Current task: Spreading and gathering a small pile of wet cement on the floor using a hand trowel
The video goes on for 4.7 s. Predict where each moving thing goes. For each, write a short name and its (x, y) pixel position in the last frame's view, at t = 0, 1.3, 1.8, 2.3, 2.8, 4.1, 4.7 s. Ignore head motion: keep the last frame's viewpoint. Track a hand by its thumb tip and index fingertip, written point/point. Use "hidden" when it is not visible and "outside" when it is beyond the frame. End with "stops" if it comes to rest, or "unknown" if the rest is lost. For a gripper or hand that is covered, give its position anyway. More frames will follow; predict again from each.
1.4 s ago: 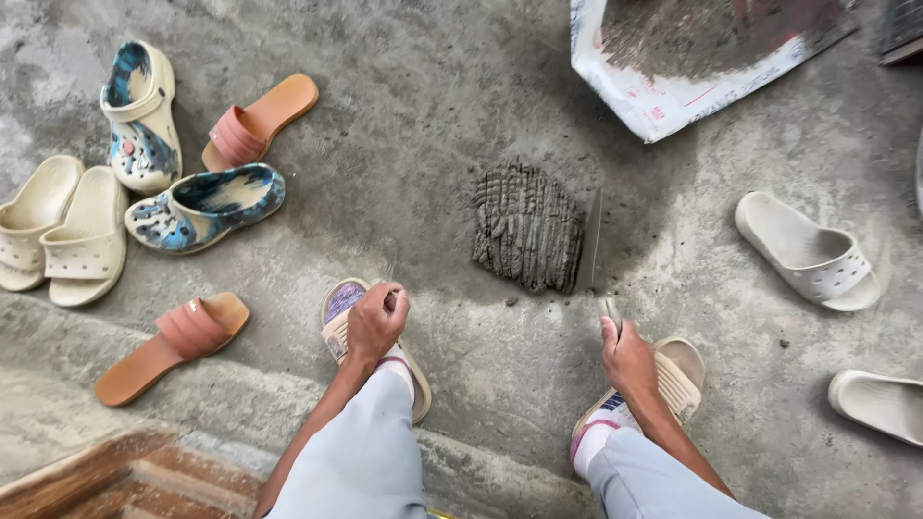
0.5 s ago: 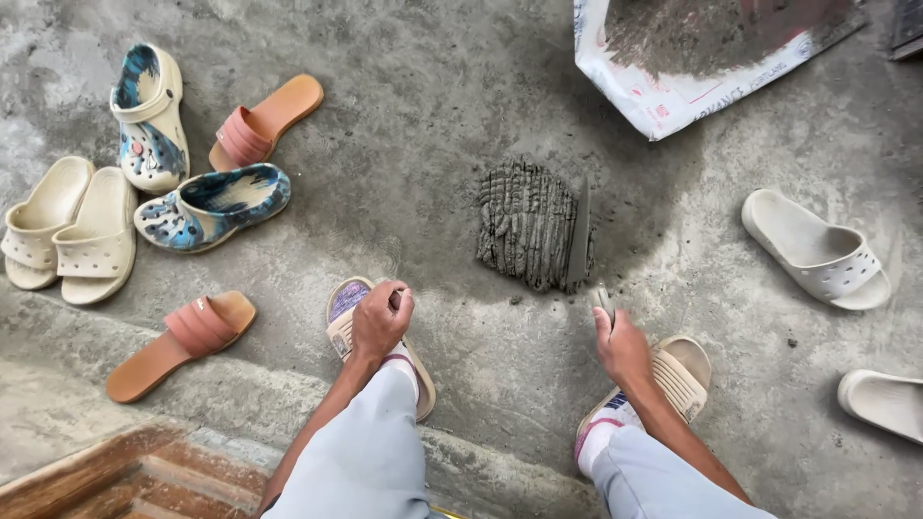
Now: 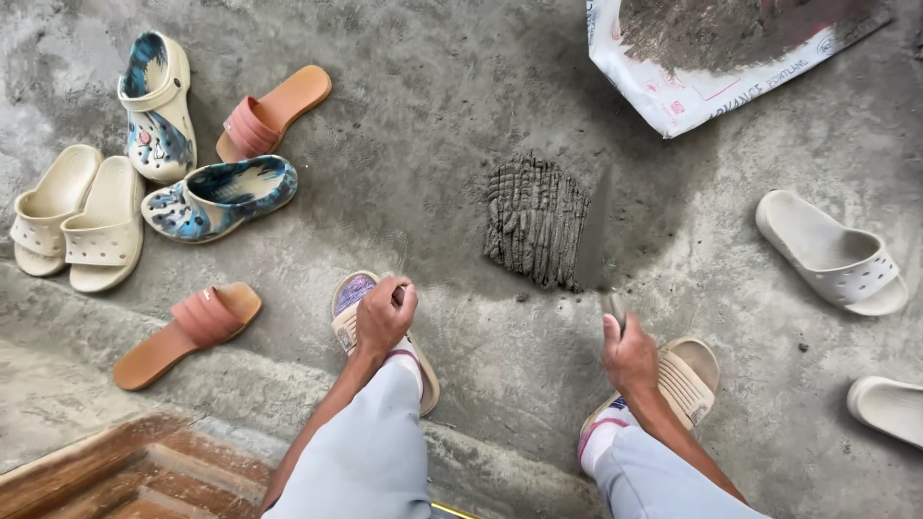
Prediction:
metal hand trowel: (590, 265) (549, 272) (535, 274) (525, 281) (513, 308) (518, 274) (523, 273)
right hand: (597, 316)/(609, 329) (582, 325)/(595, 335) (569, 321)/(586, 331) (564, 325)/(582, 333) (553, 335)/(574, 334) (559, 316)/(577, 323) (566, 314)/(583, 318)

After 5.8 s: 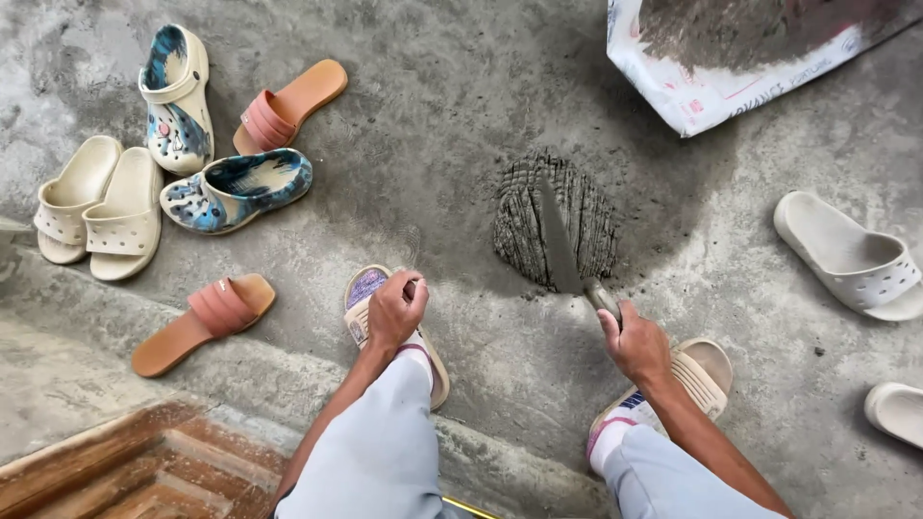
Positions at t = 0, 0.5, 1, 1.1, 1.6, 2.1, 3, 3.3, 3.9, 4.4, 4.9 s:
metal hand trowel: (564, 267) (574, 273) (578, 268) (573, 267) (576, 267) (580, 266) (614, 268) (611, 269) (615, 270) (622, 270) (611, 266)
right hand: (595, 312)/(612, 312) (604, 319)/(621, 329) (612, 311)/(627, 324) (600, 313)/(617, 327) (607, 310)/(620, 321) (617, 314)/(630, 332) (626, 323)/(635, 341) (612, 327)/(618, 351) (619, 327)/(615, 353) (623, 331)/(619, 357) (619, 327)/(619, 348)

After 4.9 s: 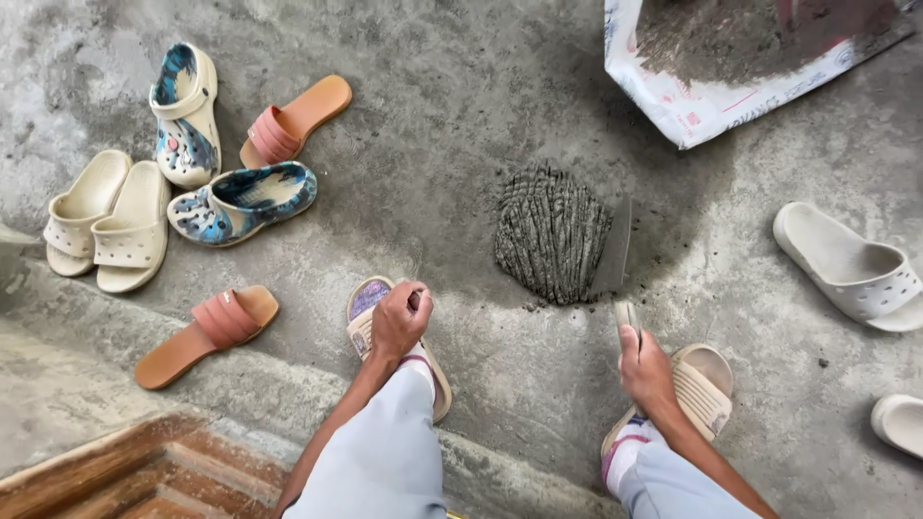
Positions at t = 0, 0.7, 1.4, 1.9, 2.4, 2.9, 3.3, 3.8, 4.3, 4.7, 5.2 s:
metal hand trowel: (611, 271) (587, 273) (583, 243) (570, 221) (543, 235) (522, 253) (512, 275) (535, 259) (548, 229) (526, 242) (541, 241)
right hand: (621, 332)/(621, 353) (608, 325)/(613, 343) (607, 298)/(612, 318) (598, 272)/(604, 292) (574, 280)/(583, 300) (561, 289)/(577, 303) (554, 315)/(572, 317) (563, 300)/(578, 308) (581, 277)/(586, 294) (556, 284)/(573, 297) (572, 287)/(583, 304)

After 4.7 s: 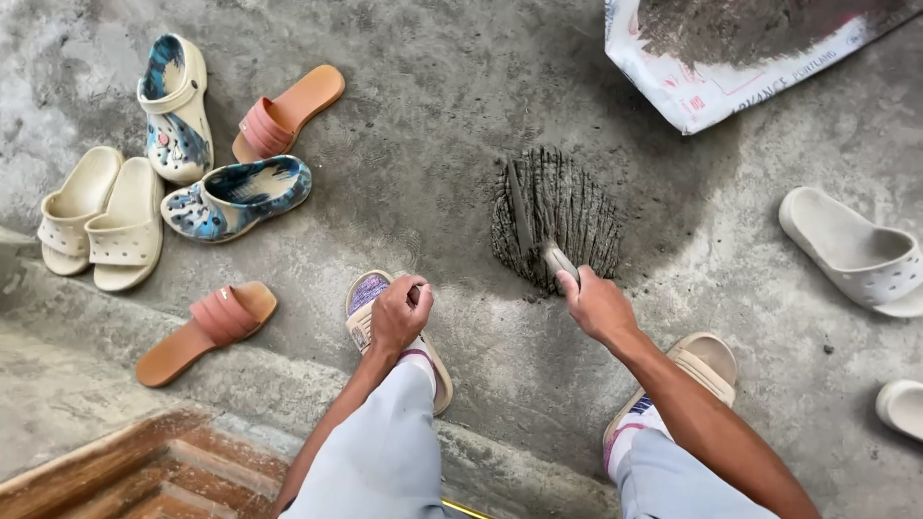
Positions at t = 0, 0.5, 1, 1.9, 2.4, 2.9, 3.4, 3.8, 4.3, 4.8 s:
metal hand trowel: (526, 235) (542, 233) (603, 229) (497, 198) (489, 196) (497, 199) (500, 204) (506, 225) (506, 228) (514, 232)
left hand: (429, 289)/(426, 284) (429, 290)/(426, 287) (432, 286)/(431, 283) (445, 217)/(442, 210) (444, 213)/(438, 212) (458, 215)/(446, 220) (455, 240)/(450, 230) (453, 256)/(452, 250) (460, 261)/(454, 255) (483, 251)/(469, 257)
right hand: (558, 278)/(575, 290) (574, 280)/(585, 296) (623, 278)/(627, 300) (613, 363)/(621, 347) (618, 363)/(623, 351) stops

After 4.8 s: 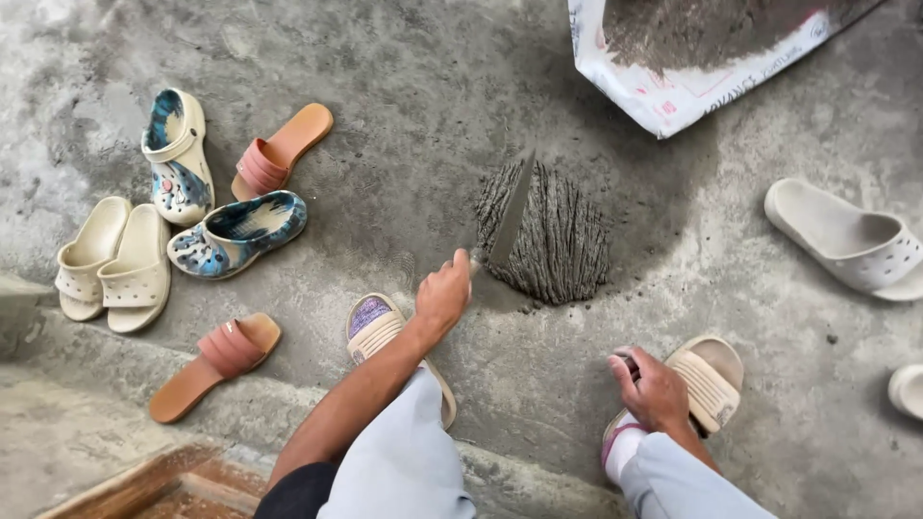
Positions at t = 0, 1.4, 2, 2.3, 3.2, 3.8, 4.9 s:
metal hand trowel: (503, 244) (511, 257) (525, 254) (531, 257) (526, 256) (544, 265) (536, 250)
left hand: (475, 265)/(461, 271) (470, 296)/(465, 282) (484, 287)/(479, 277) (484, 280)/(482, 278) (489, 282)/(482, 279) (509, 300)/(499, 283) (507, 280)/(494, 271)

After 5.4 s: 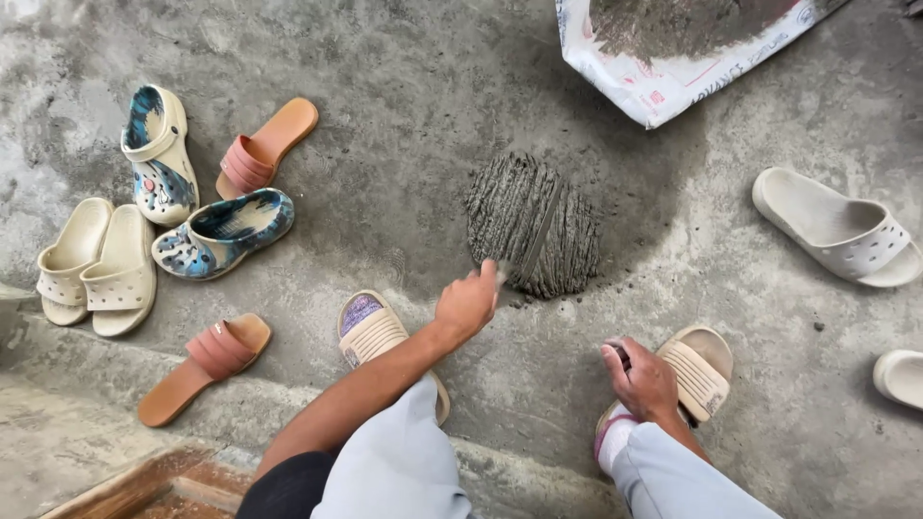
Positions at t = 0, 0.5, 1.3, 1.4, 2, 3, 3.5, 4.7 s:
metal hand trowel: (529, 258) (546, 265) (543, 256) (544, 255) (563, 274) (597, 276) (584, 267) (601, 283)
left hand: (495, 292)/(487, 277) (501, 296)/(499, 281) (508, 290)/(501, 278) (510, 291)/(501, 272) (577, 317)/(562, 310) (390, 286)/(382, 286) stops
right hand: (606, 351)/(608, 346) (606, 350)/(606, 345) (607, 350)/(609, 346) (607, 350)/(609, 346) (546, 335)/(539, 324) (588, 314)/(598, 327) (580, 307)/(588, 318) (590, 320)/(594, 336)

